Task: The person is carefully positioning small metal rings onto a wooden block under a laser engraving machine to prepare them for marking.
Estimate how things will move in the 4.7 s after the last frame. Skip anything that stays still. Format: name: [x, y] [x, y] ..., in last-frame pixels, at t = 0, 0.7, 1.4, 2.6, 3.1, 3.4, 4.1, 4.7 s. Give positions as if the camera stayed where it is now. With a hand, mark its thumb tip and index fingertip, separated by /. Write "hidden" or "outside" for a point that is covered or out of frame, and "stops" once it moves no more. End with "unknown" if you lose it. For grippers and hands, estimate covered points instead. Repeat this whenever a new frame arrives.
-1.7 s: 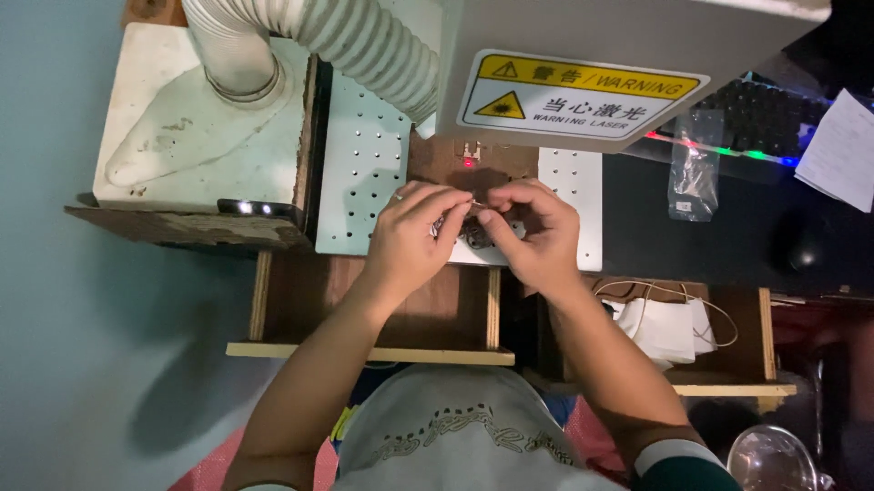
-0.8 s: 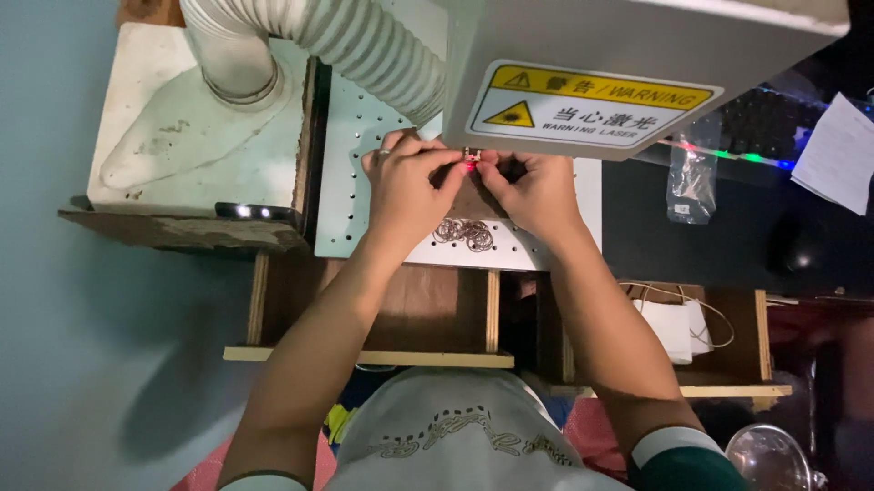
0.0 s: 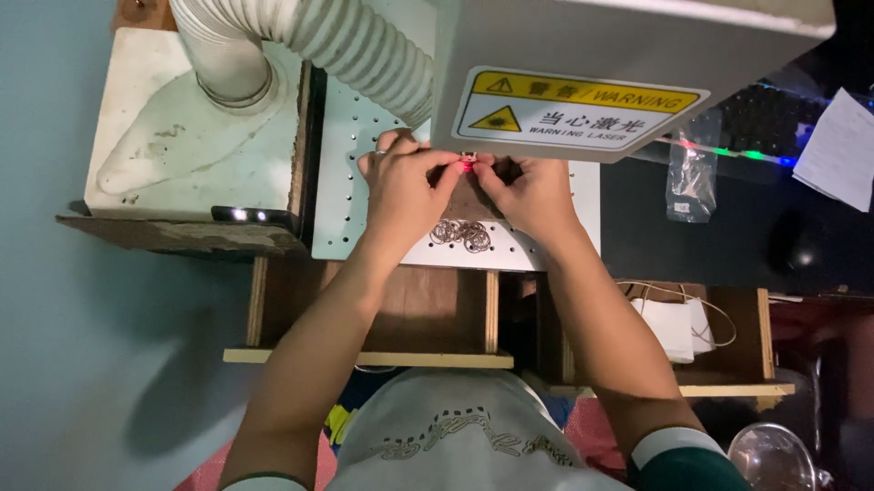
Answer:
left hand: [457, 166]/[454, 163] [457, 165]/[456, 163] [459, 168]/[457, 162] [427, 217]/[393, 157] [424, 219]/[402, 166] stops
right hand: [481, 168]/[483, 165] [486, 172]/[483, 167] [480, 174]/[480, 169] [513, 223]/[546, 166] [511, 229]/[531, 175] stops

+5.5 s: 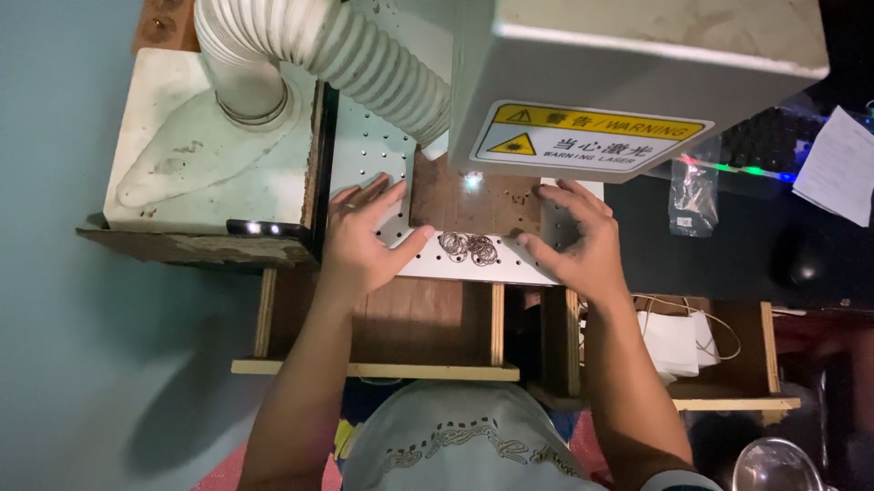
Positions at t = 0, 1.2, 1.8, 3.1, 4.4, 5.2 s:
left hand: [429, 233]/[403, 185] [424, 226]/[406, 185] [425, 225]/[409, 188] [416, 220]/[401, 192] [467, 212]/[460, 193] [464, 182]/[462, 176]
right hand: [521, 240]/[541, 192] [511, 169]/[514, 170] [482, 252]/[484, 244] [459, 265]/[463, 260] [491, 196]/[490, 189] [489, 186]/[485, 179]

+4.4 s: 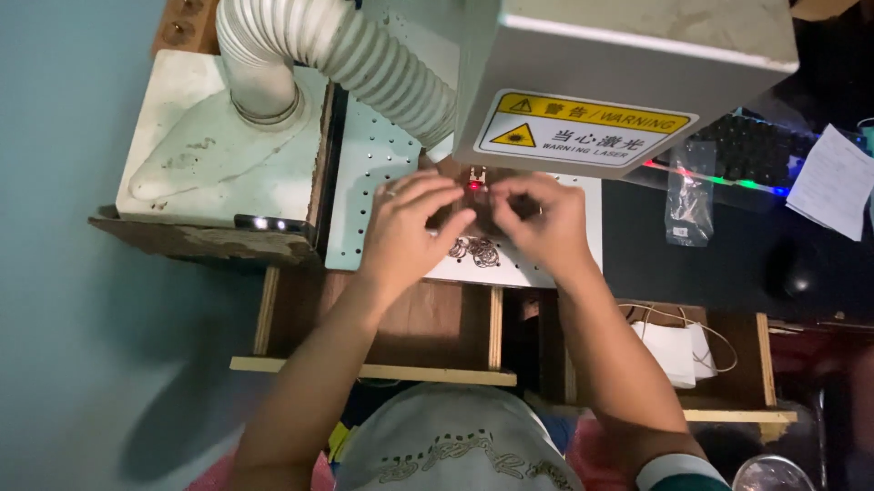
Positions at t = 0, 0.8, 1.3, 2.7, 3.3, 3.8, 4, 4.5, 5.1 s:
left hand: [470, 212]/[463, 194] [467, 184]/[465, 179] [467, 185]/[465, 179] [437, 236]/[416, 175] stops
right hand: [493, 197]/[492, 190] [491, 190]/[487, 183] [492, 195]/[488, 188] [511, 246]/[527, 195] [511, 246]/[527, 194] [510, 245]/[526, 194] [510, 245]/[526, 194] [508, 248]/[527, 194] [514, 247]/[539, 192]

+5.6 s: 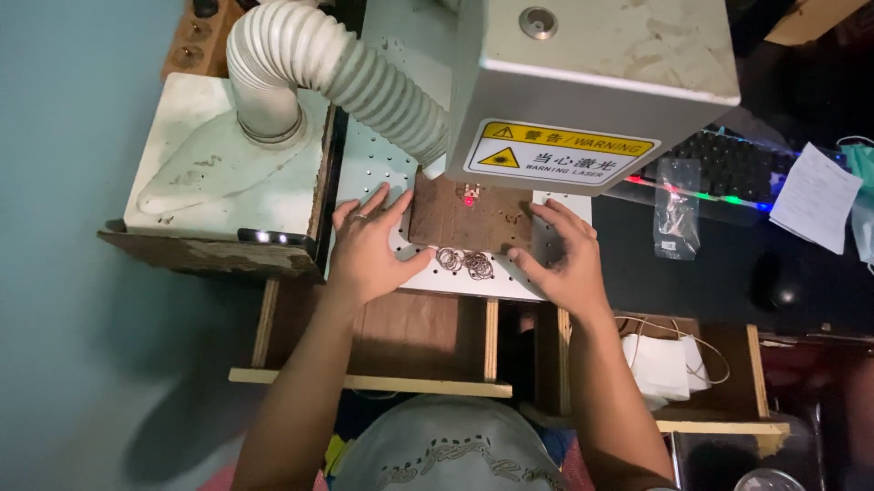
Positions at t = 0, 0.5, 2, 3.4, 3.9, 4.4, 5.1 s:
small metal ring: hidden hidden hidden [477, 259] [473, 232] [471, 199] [470, 200]
left hand: [433, 253]/[410, 191] [432, 254]/[409, 193] [460, 269]/[461, 265] [483, 272]/[478, 257] [470, 240]/[466, 232] [462, 203]/[460, 193] [461, 199]/[460, 194]
right hand: [511, 255]/[533, 209] [514, 251]/[535, 210] [522, 171]/[524, 157] [475, 261]/[478, 257] [483, 236]/[481, 231] [485, 204]/[479, 196] [482, 206]/[477, 198]

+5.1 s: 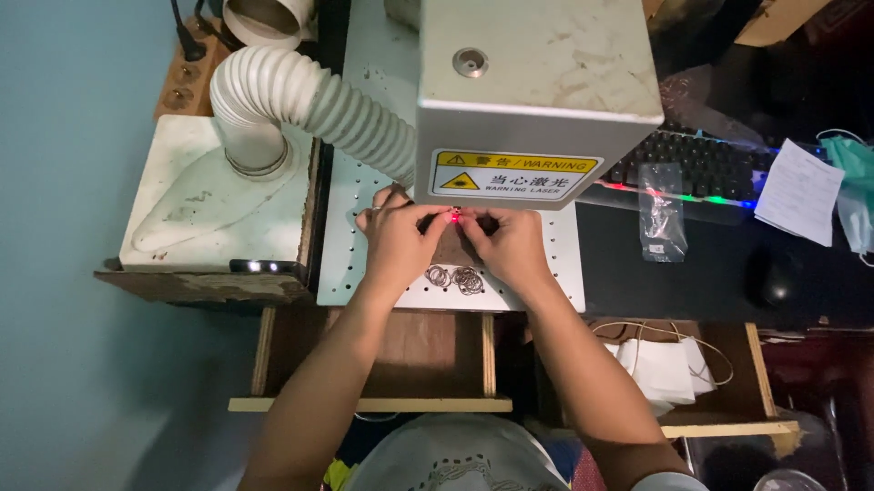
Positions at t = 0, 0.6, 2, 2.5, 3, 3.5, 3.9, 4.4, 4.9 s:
left hand: [446, 216]/[445, 211] [418, 254]/[399, 216] [420, 267]/[395, 219] [419, 268]/[395, 219] [422, 270]/[397, 219] [419, 249]/[411, 220] [451, 230]/[451, 210] [446, 223]/[443, 214] [446, 213]/[445, 211]
right hand: [467, 222]/[462, 215] [503, 243]/[516, 221] [463, 219]/[465, 190] [444, 216]/[458, 197] [439, 208]/[459, 205] [462, 217]/[458, 210] [455, 216]/[454, 210] [463, 219]/[462, 210] [462, 219]/[459, 211]

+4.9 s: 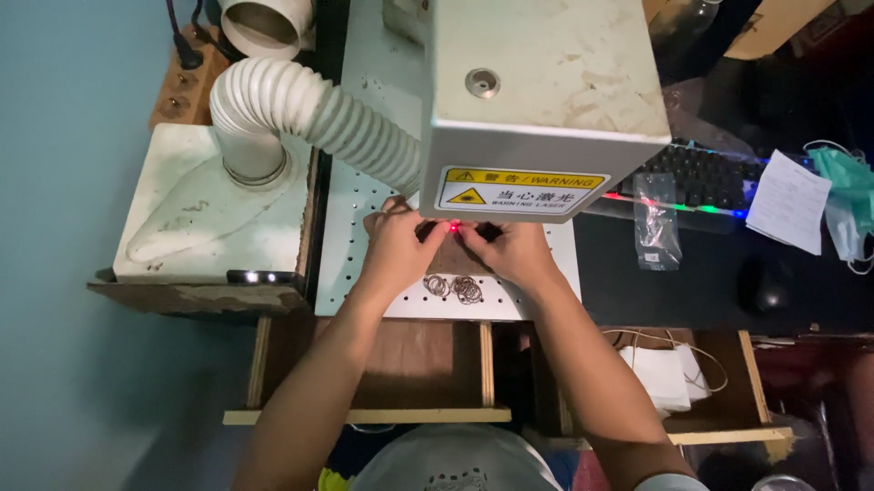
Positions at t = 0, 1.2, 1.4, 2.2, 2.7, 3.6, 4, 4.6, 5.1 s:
left hand: [446, 223]/[445, 220] [444, 228]/[442, 227] [447, 231]/[440, 216] [418, 276]/[397, 224] [418, 275]/[397, 224] [417, 278]/[394, 223] [416, 277]/[393, 222] [418, 278]/[396, 224] [417, 281]/[404, 229]
right hand: [462, 229]/[459, 221] [463, 228]/[463, 219] [468, 233]/[474, 223] [498, 285]/[504, 238] [500, 284]/[506, 238] [506, 285]/[516, 234] [517, 253]/[526, 217] [464, 225]/[460, 218] [504, 226]/[504, 225]

